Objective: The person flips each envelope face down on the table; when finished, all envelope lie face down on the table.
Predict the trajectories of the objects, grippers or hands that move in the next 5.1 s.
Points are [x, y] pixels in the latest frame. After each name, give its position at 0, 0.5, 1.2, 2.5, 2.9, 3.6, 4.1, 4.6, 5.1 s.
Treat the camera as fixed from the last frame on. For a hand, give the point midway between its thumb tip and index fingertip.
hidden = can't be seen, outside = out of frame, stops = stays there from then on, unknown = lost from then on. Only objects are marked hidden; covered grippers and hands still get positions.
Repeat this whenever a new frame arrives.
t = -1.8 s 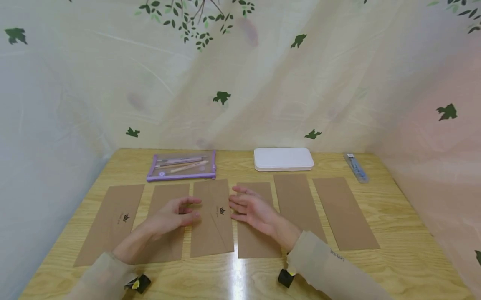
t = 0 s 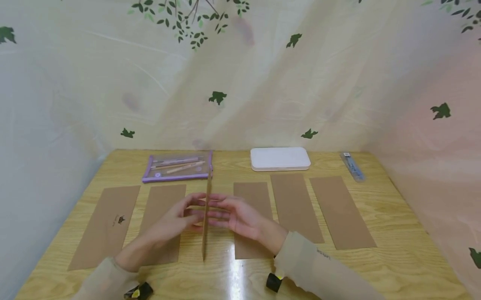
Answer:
left hand: [207, 205] [203, 201] [198, 198] [192, 205] [194, 210] [178, 205] [155, 202] [150, 203] [150, 203]
right hand: [213, 202] [213, 203] [215, 202] [224, 200] [224, 200] [216, 197] [197, 201] [185, 201] [185, 205]

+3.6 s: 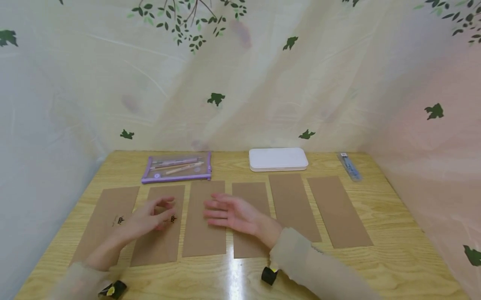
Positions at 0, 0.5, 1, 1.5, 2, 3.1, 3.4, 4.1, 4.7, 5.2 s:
left hand: [177, 205] [155, 202] [149, 204] [150, 203] [150, 204] [150, 204] [154, 204] [167, 204] [160, 201] [155, 202]
right hand: [215, 197] [196, 201] [184, 201] [184, 205] [185, 205] [183, 201] [182, 200] [174, 202] [173, 205] [172, 207]

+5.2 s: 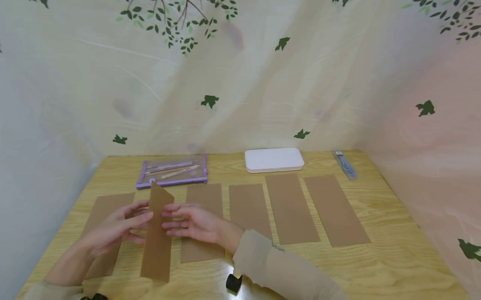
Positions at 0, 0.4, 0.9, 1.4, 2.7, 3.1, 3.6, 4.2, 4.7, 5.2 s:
left hand: [150, 207] [145, 207] [140, 208] [140, 211] [138, 214] [118, 205] [102, 205] [105, 210] stops
right hand: [168, 212] [169, 211] [175, 208] [175, 206] [175, 204] [165, 202] [139, 209] [129, 219] stops

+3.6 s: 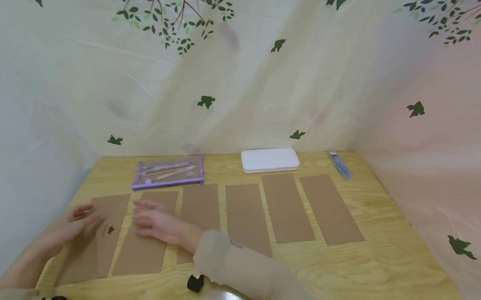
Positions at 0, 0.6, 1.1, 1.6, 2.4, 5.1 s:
right hand: [135, 210] [125, 220] [127, 219] [127, 219] [123, 218] [121, 223]

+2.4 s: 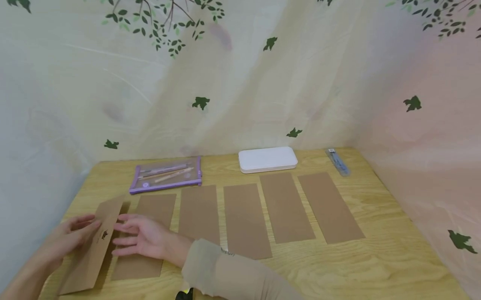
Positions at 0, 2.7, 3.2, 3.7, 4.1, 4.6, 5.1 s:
right hand: [120, 222] [118, 227] [119, 225] [121, 225] [122, 224] [122, 219] [157, 171]

